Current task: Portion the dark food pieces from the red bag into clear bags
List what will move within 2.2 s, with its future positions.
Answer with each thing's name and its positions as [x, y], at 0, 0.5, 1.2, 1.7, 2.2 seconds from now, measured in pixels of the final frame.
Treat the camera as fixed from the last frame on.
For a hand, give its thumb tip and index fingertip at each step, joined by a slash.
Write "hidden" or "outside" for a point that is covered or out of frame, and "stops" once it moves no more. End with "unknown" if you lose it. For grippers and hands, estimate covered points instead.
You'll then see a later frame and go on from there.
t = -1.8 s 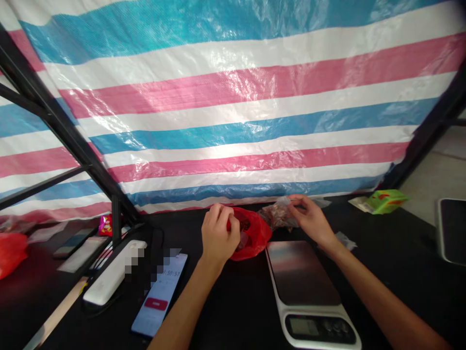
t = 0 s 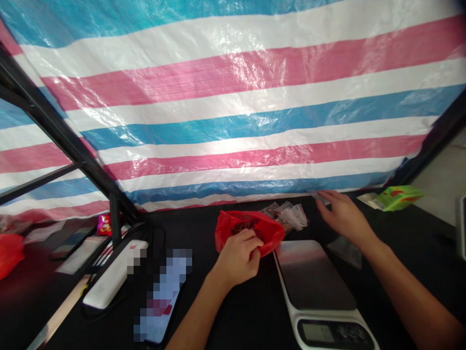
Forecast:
small clear zip bag: [320, 198] [250, 226] [219, 222] stops
left hand: [255, 246]/[266, 249] [261, 237]/[245, 209] [231, 221]/[219, 222] [231, 222]/[230, 218] [232, 218]/[230, 218]
right hand: [316, 201]/[313, 192] [271, 256]/[255, 228] [261, 238]/[258, 235] [254, 228]/[252, 229] [267, 237]/[256, 234]

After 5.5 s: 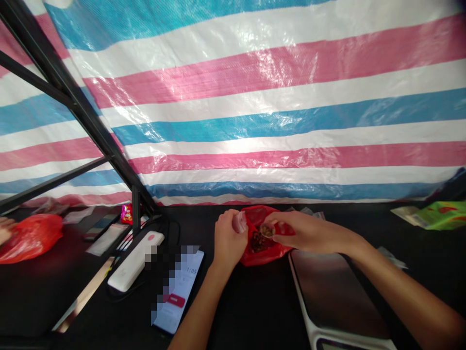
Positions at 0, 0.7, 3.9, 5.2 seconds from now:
red plastic bag of dark food pieces: [264, 236] [262, 237] [272, 247] [277, 254]
small clear zip bag: [240, 223] [250, 231] [240, 231] [252, 233]
small clear scoop cup: [267, 230] [258, 229] [265, 238] [256, 229]
left hand: [243, 222]/[243, 219] [257, 234]/[255, 232] [252, 231]/[242, 221] [262, 236]/[261, 228]
right hand: [272, 235]/[268, 234] [258, 236]/[250, 228] [268, 243]/[265, 239] [259, 235]/[255, 230]

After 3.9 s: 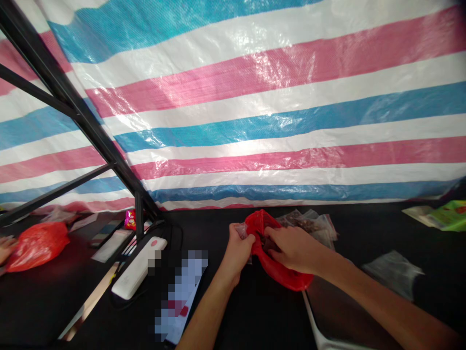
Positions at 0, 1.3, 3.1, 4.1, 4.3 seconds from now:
red plastic bag of dark food pieces: [277, 253] [281, 261] [275, 255] stops
small clear zip bag: [243, 236] [255, 239] hidden [241, 230] [243, 230]
small clear scoop cup: [269, 243] [259, 235] [269, 242] [270, 226] [265, 222]
left hand: [255, 236]/[244, 226] [265, 241]/[265, 233] unknown
right hand: [272, 248]/[269, 244] [262, 241]/[257, 236] [277, 245]/[265, 241] [278, 233]/[270, 226] [271, 227]/[262, 218]

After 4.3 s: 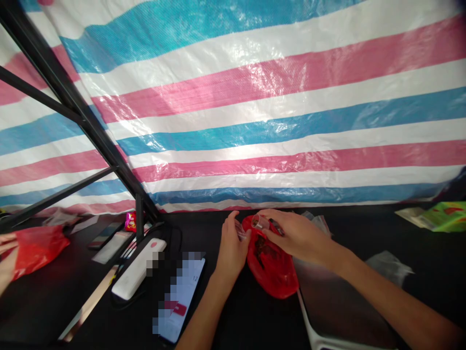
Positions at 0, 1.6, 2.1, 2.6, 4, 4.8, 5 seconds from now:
red plastic bag of dark food pieces: [272, 258] [275, 267] [269, 265] [271, 263] [269, 252] [268, 257] [269, 257]
small clear zip bag: [240, 230] [251, 248] [241, 246] [249, 258] [244, 254] stops
small clear scoop cup: [261, 223] [269, 251] [273, 261] [276, 262] hidden [264, 246] [264, 249]
left hand: [248, 231]/[239, 212] [265, 253]/[253, 225] [255, 245]/[242, 223] [260, 249]/[250, 223] [250, 248]/[244, 218] [254, 246]/[245, 221] [255, 245]/[245, 221]
right hand: [266, 227]/[258, 219] [277, 255]/[268, 255] [279, 268]/[278, 265] [286, 270]/[272, 265] unknown

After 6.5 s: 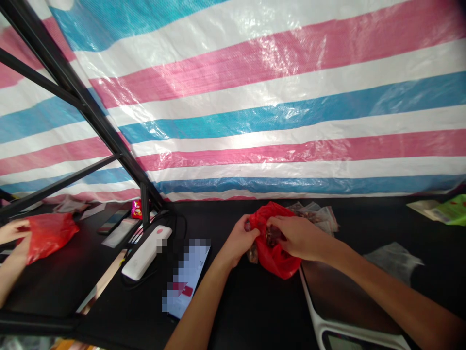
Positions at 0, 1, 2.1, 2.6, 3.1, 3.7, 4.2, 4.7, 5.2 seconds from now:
small clear zip bag: [251, 243] [253, 225] [257, 227] [248, 228] [254, 241] [251, 240] [251, 243] [248, 232] [246, 219]
small clear scoop cup: [273, 235] [263, 221] [261, 224] [271, 231] [270, 232] [273, 230] [272, 228] [275, 226] [269, 211]
left hand: [262, 231]/[261, 219] [261, 226]/[256, 204] [266, 228]/[260, 208] [252, 221]/[241, 208] [269, 241]/[253, 209] [261, 231]/[254, 214] [261, 235]/[261, 219] unknown
right hand: [281, 237]/[272, 233] [274, 226]/[261, 218] [266, 229]/[256, 225] [281, 231]/[271, 231] [280, 238]/[267, 230] [277, 239]/[266, 230] [277, 235]/[268, 228] [282, 230]/[271, 225] [275, 218]/[263, 208]

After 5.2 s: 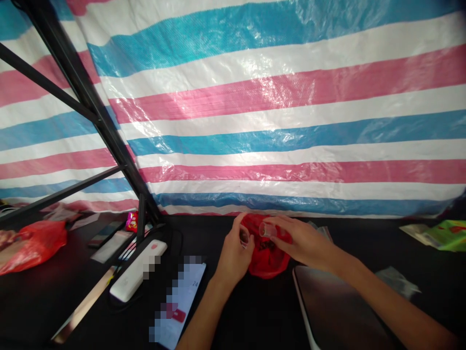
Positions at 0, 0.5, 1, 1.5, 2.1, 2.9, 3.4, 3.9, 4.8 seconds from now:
small clear zip bag: [245, 237] [256, 247] [246, 242] [247, 242] [320, 259] [340, 300] [340, 300] [343, 304] [306, 247]
small clear scoop cup: [267, 229] [260, 241] [263, 237] [266, 242] [270, 249] stops
left hand: [253, 237]/[247, 214] [271, 246]/[262, 221] [250, 234]/[241, 214] [253, 240]/[245, 215] [275, 257]/[276, 238] [270, 256]/[277, 258] [270, 256]/[277, 259] [271, 256]/[278, 258] [256, 240]/[254, 226]
right hand: [273, 238]/[262, 226] [270, 243]/[251, 235] [269, 242]/[261, 231] [261, 252]/[250, 244] [310, 234]/[312, 235] [328, 244]/[324, 254] [327, 254]/[321, 260] [311, 270]/[317, 280] [312, 247]/[300, 240]

